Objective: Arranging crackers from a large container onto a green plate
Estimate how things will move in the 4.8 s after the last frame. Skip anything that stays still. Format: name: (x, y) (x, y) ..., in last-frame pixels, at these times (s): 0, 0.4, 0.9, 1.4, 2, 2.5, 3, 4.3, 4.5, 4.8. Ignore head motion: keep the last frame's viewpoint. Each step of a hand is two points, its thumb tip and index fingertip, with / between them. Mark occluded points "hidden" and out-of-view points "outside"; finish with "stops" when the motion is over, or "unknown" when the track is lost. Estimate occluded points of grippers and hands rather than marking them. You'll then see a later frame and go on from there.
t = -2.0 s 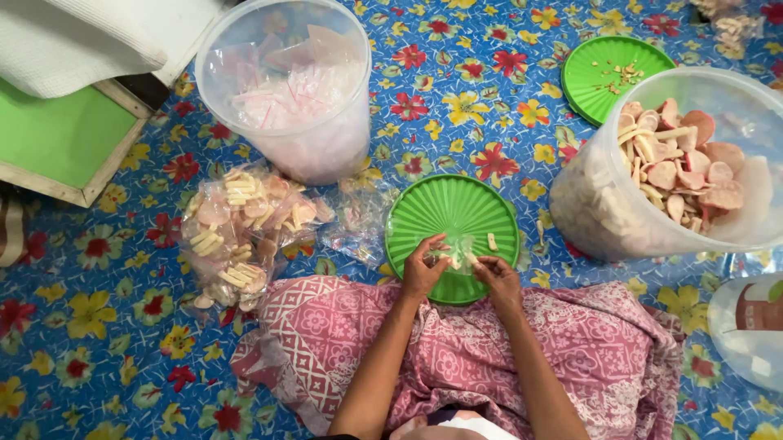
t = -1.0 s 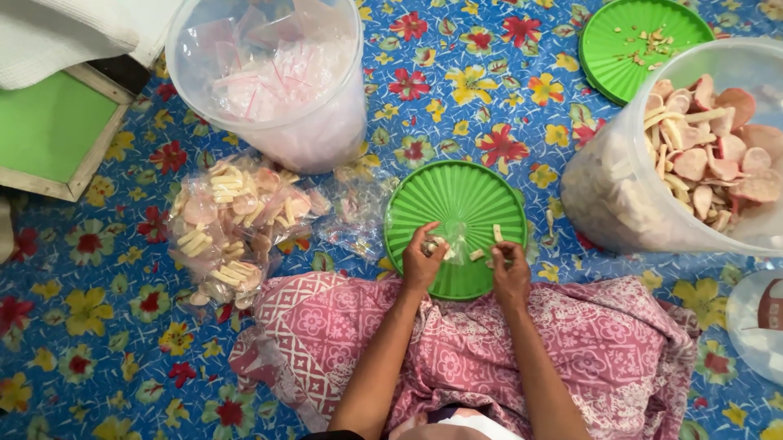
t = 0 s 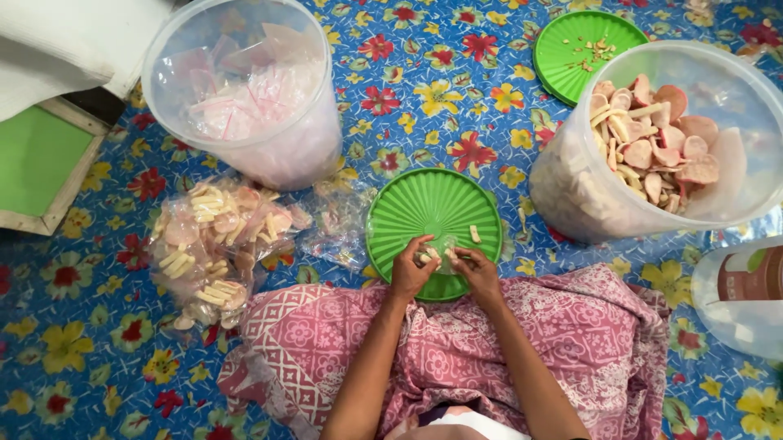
small clear plastic bag with crackers: (437, 253) (440, 255) (441, 252) (427, 241) (436, 247) (440, 255) (440, 254) (442, 248) (441, 251) (445, 259)
left hand: (438, 262)/(433, 236) (441, 267)/(435, 238) (439, 261)/(428, 231) (427, 246)/(411, 221) (432, 254)/(421, 226) (438, 264)/(430, 233) (443, 269)/(434, 238) (430, 254)/(412, 221) (433, 256)/(418, 228) (437, 262)/(430, 244)
right hand: (452, 261)/(454, 247) (453, 256)/(458, 248) (456, 253)/(460, 250) (463, 270)/(467, 253) (464, 251)/(469, 244) (461, 255)/(465, 248) (453, 259)/(459, 250) (463, 250)/(472, 233) stops

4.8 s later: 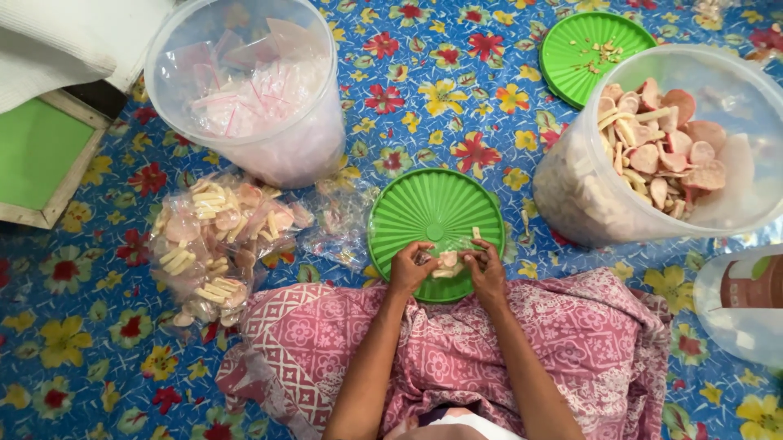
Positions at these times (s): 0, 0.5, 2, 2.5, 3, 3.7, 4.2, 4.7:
small clear plastic bag with crackers: (448, 260) (444, 257) (426, 248) (433, 255) (440, 255) (448, 261) (444, 267) (442, 264)
pale yellow stick cracker: (476, 233) (476, 233) (460, 252) (456, 254) hidden hidden hidden hidden
left hand: (440, 263)/(433, 244) (436, 252)/(420, 233) (432, 248)/(423, 235) (441, 259)/(431, 243) (443, 259)/(435, 247) (435, 253)/(431, 249) (446, 261)/(444, 254) (445, 260)/(437, 245)
right hand: (466, 256)/(473, 239) (469, 257)/(480, 239) (468, 255)/(466, 246) (463, 257)/(464, 249) (464, 257)/(469, 253) (470, 249)/(473, 247) (456, 255)/(459, 254) (453, 260)/(453, 256)

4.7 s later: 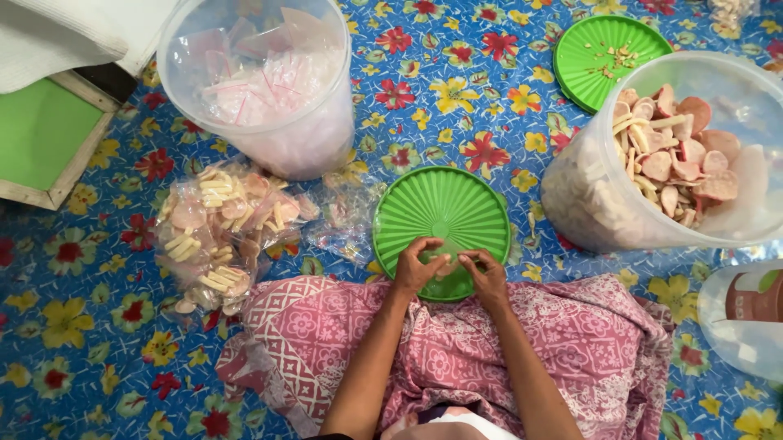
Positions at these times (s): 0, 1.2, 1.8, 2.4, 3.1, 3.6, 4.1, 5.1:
small clear plastic bag with crackers: (447, 262) (446, 265) (415, 255) (186, 248) (176, 231) stops
left hand: (450, 258)/(443, 242) (443, 250)/(441, 256) (398, 240)/(398, 236) (190, 253)/(135, 262) (421, 253)/(421, 231) (426, 256)/(426, 244) (427, 248)/(428, 239) (428, 250)/(428, 241)
right hand: (458, 258)/(459, 254) (455, 258)/(460, 260) (474, 249)/(468, 248) (460, 256)/(459, 253) (469, 261)/(460, 247) (567, 218)/(563, 210) (670, 163)/(716, 124) (638, 157)/(651, 129)

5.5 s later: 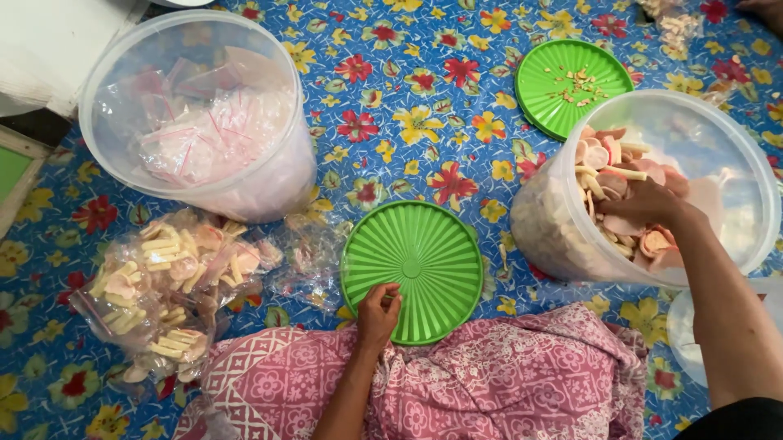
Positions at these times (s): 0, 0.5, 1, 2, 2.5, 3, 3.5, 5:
handful of round pink crackers: (639, 210) (666, 174) (642, 185) (412, 287) stops
handful of mixed pink and yellow crackers: hidden hidden hidden hidden hidden hidden (609, 191) (499, 238)
right hand: (593, 205)/(604, 187) (645, 192)/(662, 160) (603, 210)/(600, 164) (481, 256)/(479, 233) (595, 180)/(625, 127) (576, 194)/(577, 165) (570, 203)/(567, 174) (478, 263)/(485, 236)

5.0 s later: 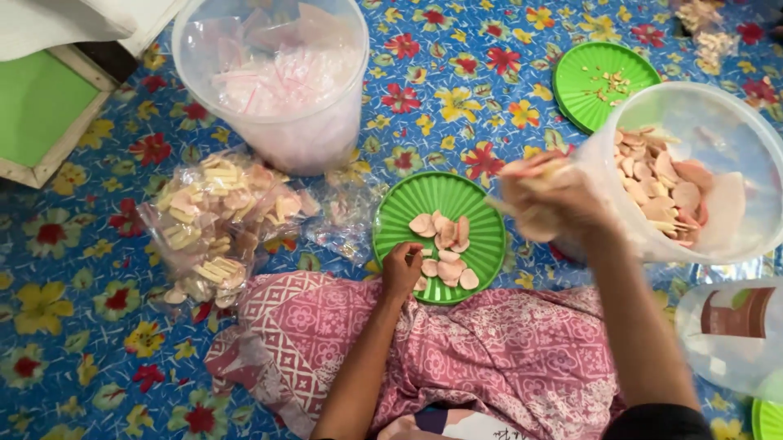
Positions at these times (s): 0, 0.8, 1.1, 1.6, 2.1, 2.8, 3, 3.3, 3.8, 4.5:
handful of mixed pink and yellow crackers: (538, 196) (462, 243) (462, 243) (462, 243) (462, 243) (462, 243) (462, 243) hidden hidden hidden
handful of mostly yellow stick crackers: hidden hidden hidden hidden (648, 208) (655, 156) (503, 204) (438, 243) (436, 251) (436, 251)
left hand: (419, 253)/(420, 246) (421, 256)/(423, 249) (421, 256)/(424, 251) (423, 256)/(426, 250) (423, 254)/(426, 249) (419, 254)/(423, 248) (419, 254)/(421, 247) (416, 255)/(419, 247) (371, 223)/(356, 210) (360, 216)/(358, 213)
right hand: (523, 207)/(531, 185) (472, 230)/(471, 192) (646, 173)/(644, 171) (639, 208)/(646, 178) (634, 215)/(646, 185) (625, 194)/(631, 145) (491, 242)/(490, 210) (436, 260)/(437, 229) (440, 274)/(440, 265) (444, 278)/(443, 271)

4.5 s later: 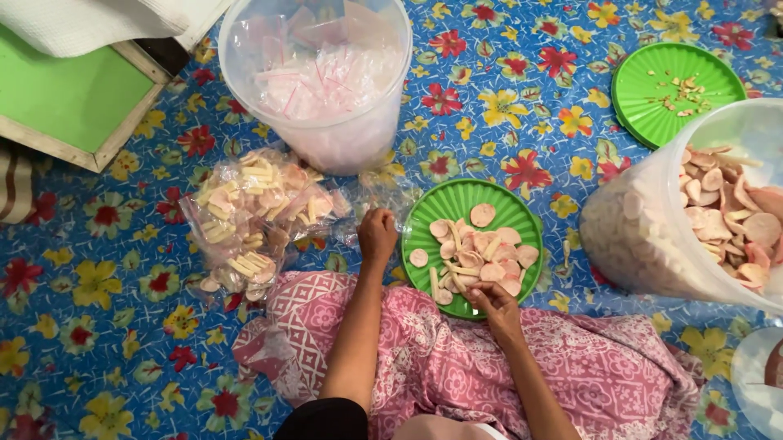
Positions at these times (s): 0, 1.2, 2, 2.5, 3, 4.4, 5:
small empty clear plastic bag: (379, 210) (478, 287) (476, 284) (474, 280) (480, 284) (469, 288) (470, 285)
left hand: (392, 218)/(390, 215) (468, 281)/(466, 276) (466, 270)/(463, 273) (459, 263)/(460, 266) (464, 270)/(461, 268) (459, 269)/(456, 267) (453, 265)/(447, 258)
right hand: (474, 291)/(473, 283) (496, 286)/(492, 282) (500, 285)/(496, 275) (498, 282)/(505, 274) (504, 280)/(507, 276) (486, 289)/(485, 284) (489, 284)/(488, 283)

